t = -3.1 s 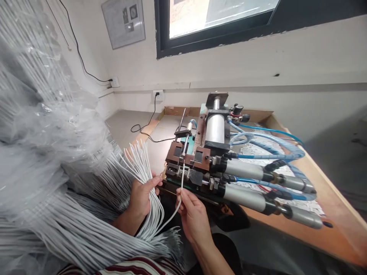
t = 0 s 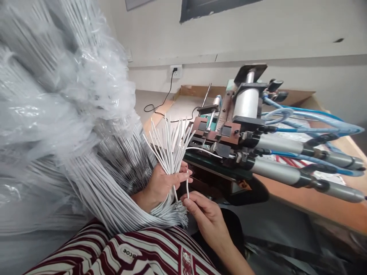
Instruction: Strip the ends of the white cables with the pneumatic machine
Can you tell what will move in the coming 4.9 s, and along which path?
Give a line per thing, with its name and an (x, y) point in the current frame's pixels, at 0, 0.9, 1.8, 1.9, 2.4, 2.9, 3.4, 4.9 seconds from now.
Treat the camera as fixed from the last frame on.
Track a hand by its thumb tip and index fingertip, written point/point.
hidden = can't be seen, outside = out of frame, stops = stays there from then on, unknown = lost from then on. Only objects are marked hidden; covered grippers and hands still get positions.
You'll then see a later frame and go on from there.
bundle of white cables: (170, 168) (167, 142) (178, 152) (172, 154) (167, 150) (172, 141) (169, 145) (172, 162)
single white cable: (188, 189) (207, 149) (191, 171) (190, 176) (209, 164) (207, 147) (203, 158) hidden
left hand: (191, 174)/(187, 166) (182, 143)/(178, 140) (196, 158)/(190, 152) (193, 160)/(187, 155) (185, 148)/(180, 147) (189, 144)/(184, 143) (185, 144)/(181, 145) (181, 167)/(182, 171)
right hand: (185, 201)/(180, 203) (206, 149)/(199, 152) (191, 178)/(186, 184) (190, 182)/(186, 190) (206, 171)/(198, 172) (207, 148)/(201, 153) (201, 164)/(195, 169) (201, 162)/(194, 163)

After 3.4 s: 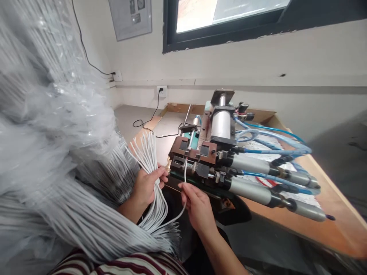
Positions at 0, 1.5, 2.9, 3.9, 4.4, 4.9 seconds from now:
bundle of white cables: (151, 168) (155, 185) (157, 183) (159, 183) stops
small bunch of stripped white cables: hidden hidden (203, 182) (204, 183) (200, 174) (206, 184)
left hand: (165, 167)/(163, 168) (163, 191)/(165, 194) (167, 186)/(169, 192) (169, 188)/(170, 189) (171, 191)/(171, 192) (171, 192)/(170, 191)
right hand: (183, 186)/(179, 191) (182, 186)/(177, 186) (186, 187)/(180, 187) (185, 184)/(181, 189) (184, 177)/(178, 179) (184, 184)/(180, 187)

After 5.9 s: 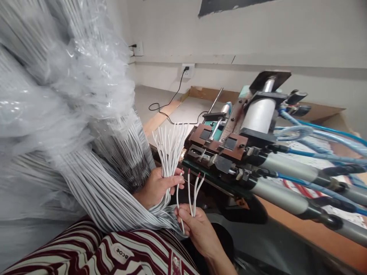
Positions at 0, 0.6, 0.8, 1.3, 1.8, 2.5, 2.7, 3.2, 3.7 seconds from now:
bundle of white cables: (169, 168) (167, 171) (167, 171) (166, 169) (160, 163) (162, 162) (164, 162) (168, 171) (168, 174)
small bunch of stripped white cables: (194, 199) (195, 197) (212, 210) (200, 205) (223, 175) (226, 168) (224, 170) (202, 199) (201, 206)
left hand: (183, 177)/(183, 174) (183, 181)/(180, 178) (184, 182)/(180, 179) (181, 180)/(179, 176) (176, 168)/(172, 165) (178, 167)/(173, 164) (179, 167)/(176, 167) (185, 183)/(180, 185) (182, 184)/(181, 182)
right hand: (180, 207)/(175, 214) (186, 204)/(177, 207) (184, 204)/(182, 205) (179, 205)/(178, 208) (200, 168)/(196, 168) (203, 160)/(198, 163) (201, 169)/(194, 171) (182, 203)/(182, 216) (181, 207)/(179, 219)

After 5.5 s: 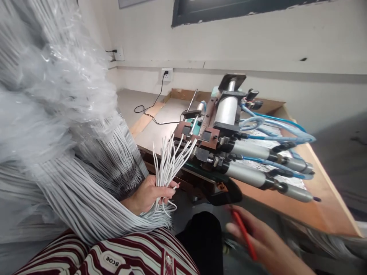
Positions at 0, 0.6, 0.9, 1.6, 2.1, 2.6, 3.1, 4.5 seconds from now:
bundle of white cables: (164, 179) (164, 184) (160, 182) (146, 166) (145, 155) (146, 154) (145, 155) (151, 166)
red-handled cutters: (243, 231) (200, 220) (222, 221) hidden hidden hidden hidden hidden
single white cable: hidden hidden hidden (162, 184) (185, 160) (185, 156) (184, 157) (161, 180)
left hand: (175, 191)/(177, 188) (175, 199)/(176, 195) (172, 194)/(172, 191) (161, 171)/(159, 169) (157, 155)/(156, 154) (158, 155)/(157, 155) (157, 155)/(157, 155) (164, 167)/(162, 167)
right hand: (222, 226)/(216, 210) (186, 220)/(183, 216) (209, 210)/(210, 202) unknown

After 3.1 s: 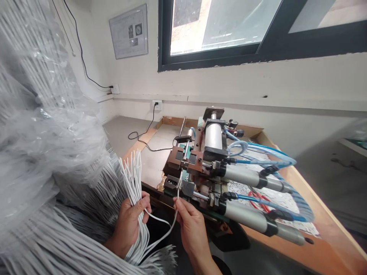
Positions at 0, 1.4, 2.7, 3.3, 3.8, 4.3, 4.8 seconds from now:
bundle of white cables: (135, 197) (141, 213) (147, 204) (146, 201) (148, 197) stops
single white cable: (178, 197) (153, 230) hidden hidden hidden hidden hidden
single white cable: hidden hidden (195, 197) (178, 206) (167, 220) (178, 197) (178, 193)
left hand: (148, 198)/(148, 197) (155, 216)/(153, 214) (156, 207)/(154, 210) (156, 203)/(154, 206) (164, 202)/(161, 201) (160, 196)/(158, 194) (161, 198)/(158, 197)
right hand: (174, 202)/(171, 202) (154, 237)/(150, 231) (194, 195)/(184, 196) (178, 213)/(171, 225) (170, 235)/(166, 233) (178, 201)/(173, 201) (177, 195)/(173, 198)

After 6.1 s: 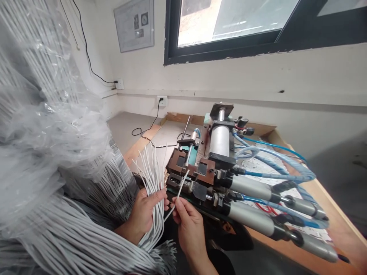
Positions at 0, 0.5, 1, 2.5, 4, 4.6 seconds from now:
bundle of white cables: (156, 189) (159, 189) (156, 193) (152, 198) stops
small bunch of stripped white cables: hidden hidden hidden (195, 206) (190, 203) (205, 200)
left hand: (166, 192)/(165, 191) (169, 193)/(169, 189) (170, 197)/(167, 195) (165, 204)/(164, 202) (164, 201)/(164, 201) (162, 200)/(161, 197)
right hand: (176, 201)/(172, 200) (183, 194)/(179, 200) (181, 193)/(177, 197) (180, 197)/(177, 198) (163, 208)/(162, 202) (181, 195)/(178, 195)

